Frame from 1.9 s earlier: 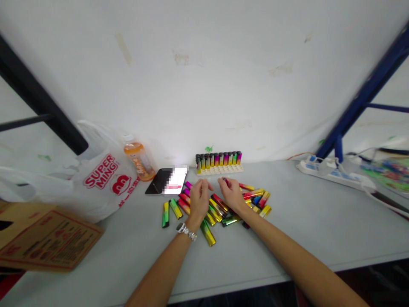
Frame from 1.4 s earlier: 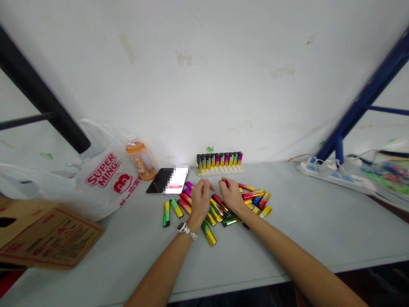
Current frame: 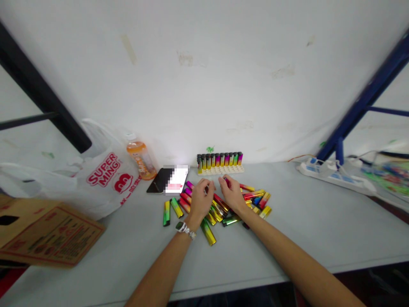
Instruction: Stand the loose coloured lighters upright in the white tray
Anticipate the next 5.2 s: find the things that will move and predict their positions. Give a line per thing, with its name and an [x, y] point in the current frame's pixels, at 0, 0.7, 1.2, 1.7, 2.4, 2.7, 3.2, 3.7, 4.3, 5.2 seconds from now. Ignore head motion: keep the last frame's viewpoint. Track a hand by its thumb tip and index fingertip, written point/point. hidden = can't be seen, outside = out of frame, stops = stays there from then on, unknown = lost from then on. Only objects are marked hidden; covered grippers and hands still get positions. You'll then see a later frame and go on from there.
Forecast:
pink and gold lighter: [227, 182] [220, 168] [213, 163] [215, 162] [214, 164] [213, 164] [213, 165] [212, 164] [211, 164] [209, 164]
right hand: [220, 179]/[222, 186] [219, 168]/[220, 165] [215, 161]/[213, 159] [217, 158]/[215, 159] [217, 159]/[212, 162] [212, 157]/[210, 156] [216, 159]/[214, 159] [214, 160]/[209, 162] [217, 166]/[212, 153] [225, 190]/[226, 185]

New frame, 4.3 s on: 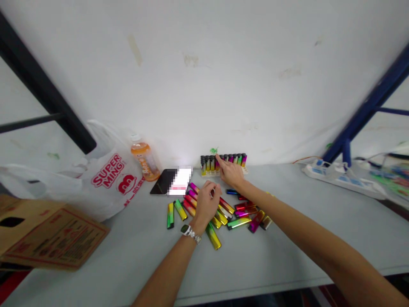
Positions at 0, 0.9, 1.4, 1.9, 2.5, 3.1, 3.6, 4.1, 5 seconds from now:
blue and gold lighter: [233, 192] [231, 187] [226, 176] [239, 179] [238, 181] [239, 180] [237, 181] [229, 180] [208, 165]
right hand: [221, 168]/[217, 154] [230, 192]/[230, 186] [224, 173]/[224, 175] [231, 176]/[232, 188] [231, 180]/[232, 189] [231, 177]/[232, 190] [230, 180]/[232, 189] [224, 179]/[225, 180] [210, 164]/[208, 162]

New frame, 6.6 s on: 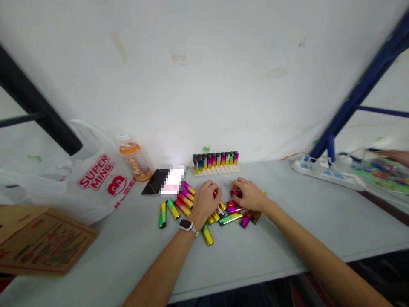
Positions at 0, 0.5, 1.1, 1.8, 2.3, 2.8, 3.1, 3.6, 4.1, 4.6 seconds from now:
red and gold lighter: [236, 194] [225, 185] [225, 176] [230, 178] [230, 178] [230, 178] [230, 178] [230, 178] [224, 175] [217, 160]
left hand: [220, 188]/[218, 195] [218, 179]/[217, 185] [212, 178]/[212, 187] [215, 181]/[214, 190] stops
right hand: [236, 196]/[233, 192] [222, 189]/[221, 187] [223, 167]/[222, 170] [223, 176]/[227, 186] [224, 177]/[227, 186] [222, 177]/[228, 187] [224, 178]/[228, 187] [222, 177]/[227, 186] [220, 172]/[221, 171] [217, 160]/[216, 158]

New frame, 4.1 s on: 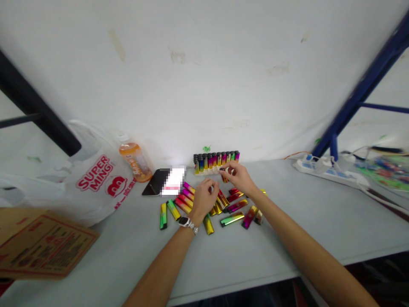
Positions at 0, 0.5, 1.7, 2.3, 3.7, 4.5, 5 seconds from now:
red and gold lighter: [225, 175] [218, 160] [210, 164] stops
right hand: [220, 172]/[222, 171] [218, 160]/[216, 158] [233, 181]/[232, 178] [232, 184]/[226, 180] [223, 173]/[225, 184] stops

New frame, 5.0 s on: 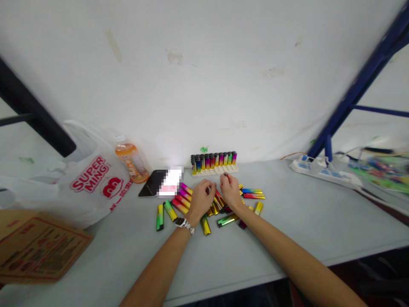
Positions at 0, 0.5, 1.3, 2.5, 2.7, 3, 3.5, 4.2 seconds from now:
red and gold lighter: [226, 177] [223, 175] [207, 163] [203, 165] stops
red and gold lighter: [219, 199] [219, 199] [219, 199] [219, 199] [219, 199] [217, 195] [221, 190] [228, 181]
left hand: [215, 184]/[213, 193] [215, 184]/[213, 193] [216, 186]/[214, 195] [202, 178]/[204, 186] [204, 178]/[205, 187] [204, 179]/[206, 187] [207, 180]/[207, 188] [209, 181]/[208, 189]
right hand: [222, 176]/[223, 184] [219, 173]/[218, 178] [206, 162]/[207, 161] [208, 169]/[205, 159] [217, 189]/[221, 187] [216, 196]/[222, 195] unknown

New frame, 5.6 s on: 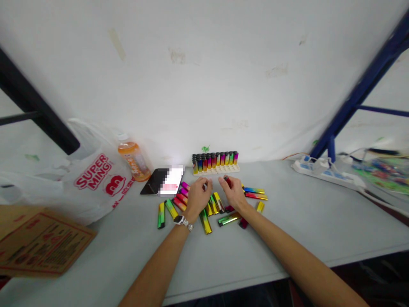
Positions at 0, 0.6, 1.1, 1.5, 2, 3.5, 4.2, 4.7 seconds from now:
red and gold lighter: [228, 181] [228, 179] [225, 178] [217, 176] [216, 163] [218, 162] [214, 163] [214, 163]
red and gold lighter: hidden hidden hidden hidden [234, 189] [234, 189] [235, 187] [220, 173]
right hand: [219, 179]/[226, 189] [222, 179]/[226, 188] [219, 177]/[219, 178] [217, 174]/[217, 171] [216, 162]/[215, 160] [220, 160]/[217, 156] [240, 189]/[234, 188] [222, 178]/[221, 177]

